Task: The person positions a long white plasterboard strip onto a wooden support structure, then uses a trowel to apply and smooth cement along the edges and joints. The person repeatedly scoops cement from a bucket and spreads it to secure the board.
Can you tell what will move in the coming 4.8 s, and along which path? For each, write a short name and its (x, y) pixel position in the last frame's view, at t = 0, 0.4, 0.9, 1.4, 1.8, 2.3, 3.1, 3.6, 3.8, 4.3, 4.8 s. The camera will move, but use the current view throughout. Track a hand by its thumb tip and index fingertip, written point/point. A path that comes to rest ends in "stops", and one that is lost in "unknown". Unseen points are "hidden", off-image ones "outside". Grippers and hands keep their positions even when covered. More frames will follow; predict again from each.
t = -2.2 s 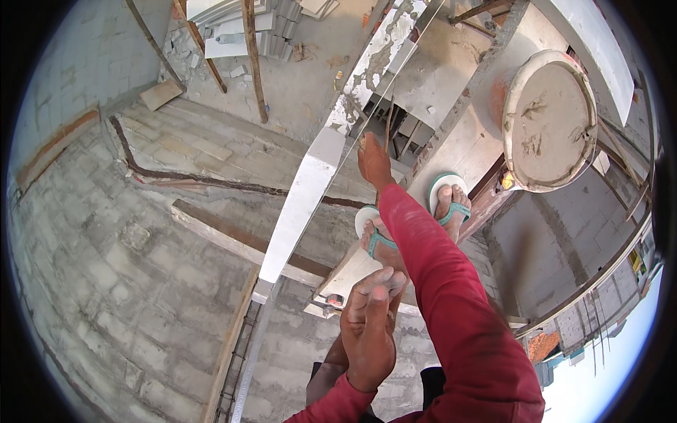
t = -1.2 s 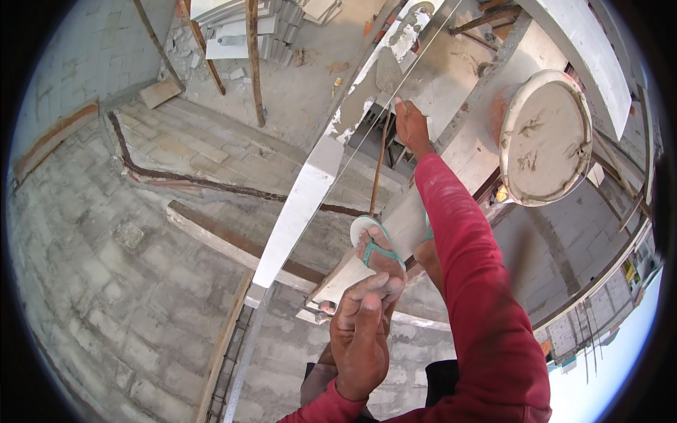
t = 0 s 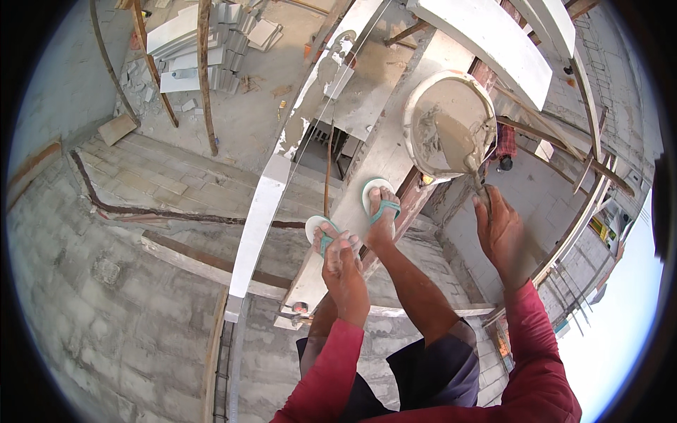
mortar trowel with wooden handle: (469, 164) (466, 170) (348, 142) (316, 110) (303, 142) (334, 101) (316, 131) (310, 145) (311, 146) (465, 168) (431, 176)
left hand: (341, 241)/(347, 231) (347, 238)/(353, 232) (315, 243)/(321, 232) (285, 256)/(292, 242) (294, 256)/(302, 241) (297, 260)/(307, 244) (304, 268)/(313, 254) (303, 273)/(313, 257) (307, 271)/(317, 257) (340, 255)/(345, 245) (335, 243)/(339, 235)
right hand: (474, 201)/(481, 190) (469, 198)/(473, 198) (344, 163)/(345, 167) (320, 107)/(311, 118) (313, 145)/(305, 160) (336, 127)/(344, 120) (334, 156)/(328, 141) (334, 172)/(326, 158) (331, 175)/(327, 159) (457, 212)/(464, 201) (436, 204)/(423, 203)

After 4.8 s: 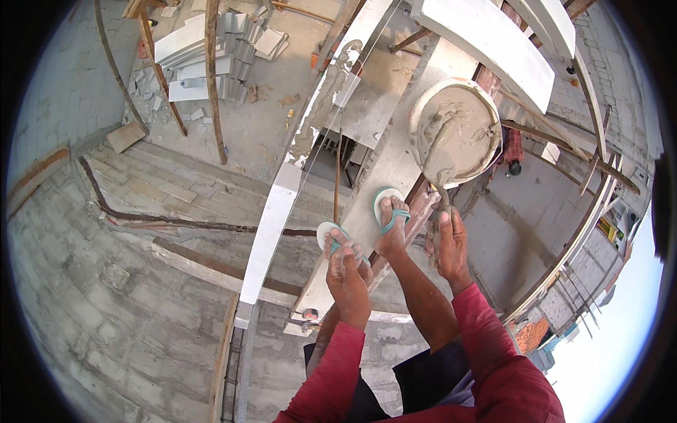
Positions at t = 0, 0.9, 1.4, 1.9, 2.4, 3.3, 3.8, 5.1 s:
mortar trowel with wooden handle: (439, 182) (346, 68) (333, 88) (444, 148) (459, 173) (349, 51) (340, 72) (355, 58)
left hand: (346, 249)/(350, 241) (224, 239)/(233, 210) (217, 274)/(219, 229) (258, 193)/(283, 121) (212, 165)/(234, 109) (171, 281)/(176, 261) (175, 277)/(180, 253) (184, 265)/(186, 240)
right hand: (444, 210)/(431, 209) (334, 80)/(340, 76) (327, 101)/(328, 100) (427, 190)/(431, 177) (461, 205)/(449, 199) (349, 52)/(341, 56) (341, 78)/(334, 84) (362, 61)/(352, 68)

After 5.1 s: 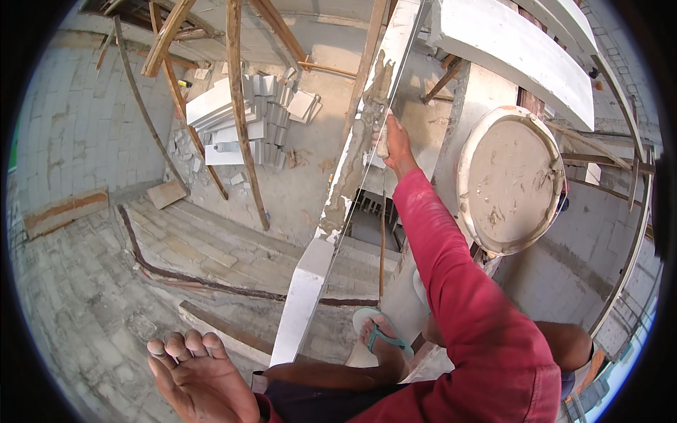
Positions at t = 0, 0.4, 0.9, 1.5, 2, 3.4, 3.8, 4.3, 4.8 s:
mortar trowel with wooden handle: (382, 106) (381, 107) (376, 127) (375, 134) (367, 152) (354, 193) (356, 203) (353, 192) (362, 210)
left hand: (153, 365)/(153, 340) (152, 361)/(154, 338) (152, 366)/(153, 341) (154, 370)/(156, 348) (157, 372)/(159, 349) (159, 373)/(160, 348) (158, 373)/(160, 349) (166, 379)/(168, 355) (162, 356)/(180, 320)
right hand: (390, 108)/(381, 117) (389, 109)/(380, 117) (382, 127)/(376, 136) (382, 140)/(374, 150) (372, 155)/(364, 165) (361, 195)/(352, 202) (365, 205)/(354, 213) (360, 197)/(350, 205) (360, 223)/(364, 233)

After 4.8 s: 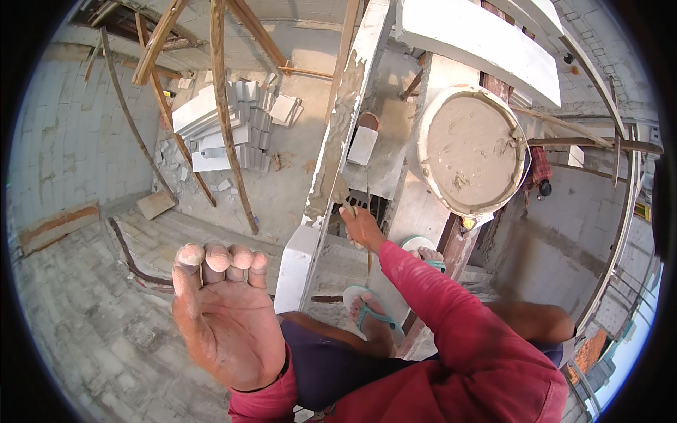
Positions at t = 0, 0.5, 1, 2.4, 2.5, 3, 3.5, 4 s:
mortar trowel with wooden handle: (344, 199) (508, 172) (498, 189) (329, 236) (325, 240) (332, 241) (344, 262) (345, 251)
left hand: (166, 288)/(188, 249) (160, 206)/(190, 151) (130, 220)/(147, 175) (127, 273)/(130, 242) (128, 274)/(130, 242) (127, 275)/(132, 237) stops
right hand: (343, 210)/(346, 220) (510, 236)/(522, 225) (504, 223)/(505, 228) (350, 259)/(350, 245) (346, 265)/(343, 247) (356, 270)/(349, 248) (365, 303)/(358, 282) (353, 244)/(358, 259)

